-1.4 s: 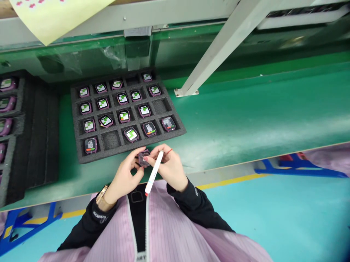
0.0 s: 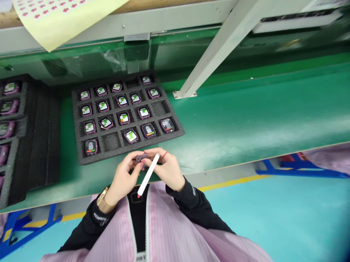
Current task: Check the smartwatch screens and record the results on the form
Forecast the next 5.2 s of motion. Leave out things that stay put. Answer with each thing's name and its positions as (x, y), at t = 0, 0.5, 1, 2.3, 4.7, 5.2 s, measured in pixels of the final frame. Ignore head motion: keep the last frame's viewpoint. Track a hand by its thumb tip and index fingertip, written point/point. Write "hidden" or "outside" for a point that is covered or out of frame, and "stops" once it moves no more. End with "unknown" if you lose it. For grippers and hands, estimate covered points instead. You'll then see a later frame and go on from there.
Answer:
purple smartwatch body: (142, 159) (139, 161) (138, 157) (110, 12) outside outside
white pen with red end: (148, 175) (166, 178) (156, 179) (153, 50) hidden hidden
left hand: (142, 162)/(142, 154) (141, 159)/(140, 154) (135, 152)/(137, 152) (113, 171)/(113, 158) unknown
right hand: (142, 160)/(143, 152) (142, 157)/(139, 152) (137, 163)/(137, 149) (112, 26)/outside unknown

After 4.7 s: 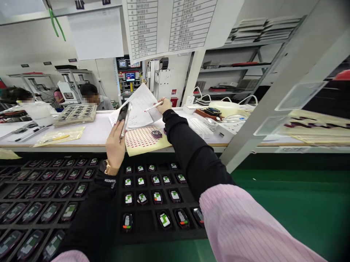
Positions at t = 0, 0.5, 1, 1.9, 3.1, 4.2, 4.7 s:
white pen with red end: hidden hidden outside outside outside (214, 255) (194, 255)
black smartphone with silver edge: (124, 119) (135, 130) (138, 132) (138, 132) (138, 132) hidden hidden
white paper record form: hidden hidden (199, 236) (193, 248) outside (204, 251) (204, 251)
left hand: (123, 130)/(124, 120) (140, 141)/(140, 130) (142, 227)/(145, 211) (147, 244)/(140, 223) outside/(142, 248) outside outside

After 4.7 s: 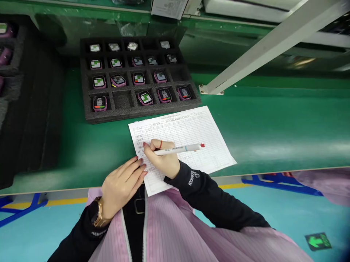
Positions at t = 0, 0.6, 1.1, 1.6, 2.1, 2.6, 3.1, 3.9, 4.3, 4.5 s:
white pen with red end: (175, 150) (175, 153) (175, 154) (175, 154) (176, 155) (178, 154) (177, 154) (182, 152) (180, 158) (183, 151)
right hand: (144, 143)/(159, 157) (146, 144)/(158, 157) (146, 144)/(156, 157) (146, 145)/(157, 157) (147, 145)/(158, 158) (149, 144)/(161, 157) (148, 145)/(160, 158) (150, 143)/(163, 156) (144, 144)/(154, 151) (150, 142)/(165, 156)

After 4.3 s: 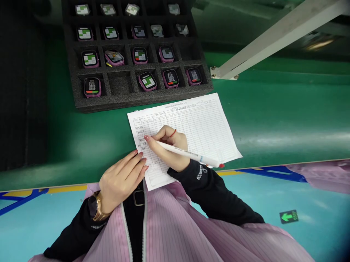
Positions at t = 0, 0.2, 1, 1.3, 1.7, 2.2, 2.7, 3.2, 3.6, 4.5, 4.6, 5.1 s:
white pen with red end: (186, 154) (190, 146) (189, 146) (188, 146) (188, 145) (187, 149) (190, 145) (189, 145) (188, 145) (190, 146) stops
right hand: (144, 137)/(156, 145) (151, 135)/(168, 151) (153, 135)/(168, 150) (153, 136)/(167, 151) (152, 135)/(167, 150) (148, 133)/(154, 141) (155, 135)/(170, 150) (155, 135)/(169, 150) (154, 135)/(169, 150) (156, 138)/(171, 151) (156, 138)/(171, 151) (157, 135)/(171, 150)

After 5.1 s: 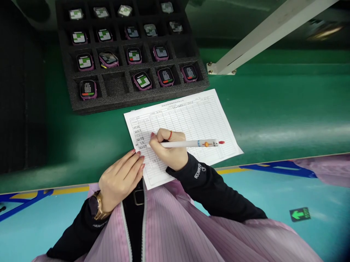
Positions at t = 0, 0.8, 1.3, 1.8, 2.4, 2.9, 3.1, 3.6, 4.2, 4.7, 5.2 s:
right hand: (153, 134)/(167, 149) (154, 135)/(168, 149) (152, 132)/(165, 146) (147, 134)/(160, 144) (152, 134)/(160, 136) (153, 130)/(165, 145) (147, 136)/(157, 144) (150, 135)/(167, 148) (147, 136)/(157, 143) (149, 135)/(159, 145) (149, 133)/(156, 141)

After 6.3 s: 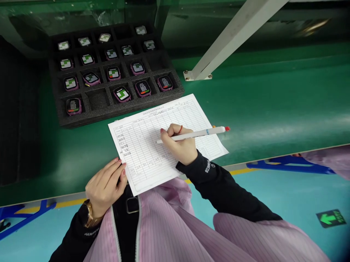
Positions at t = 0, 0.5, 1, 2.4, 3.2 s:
white pen with red end: (193, 135) (205, 131) (215, 128) (234, 134) (237, 162)
white paper record form: (165, 140) (165, 140) (165, 140) (158, 143) (156, 153)
left hand: (121, 168)/(125, 164) (120, 167)/(125, 164) (119, 168)/(125, 164) (110, 180)/(124, 184) (121, 183)/(127, 173)
right hand: (162, 132)/(175, 142) (172, 127)/(184, 138) (181, 124)/(192, 135) (219, 104)/(208, 112) (216, 136)/(218, 138)

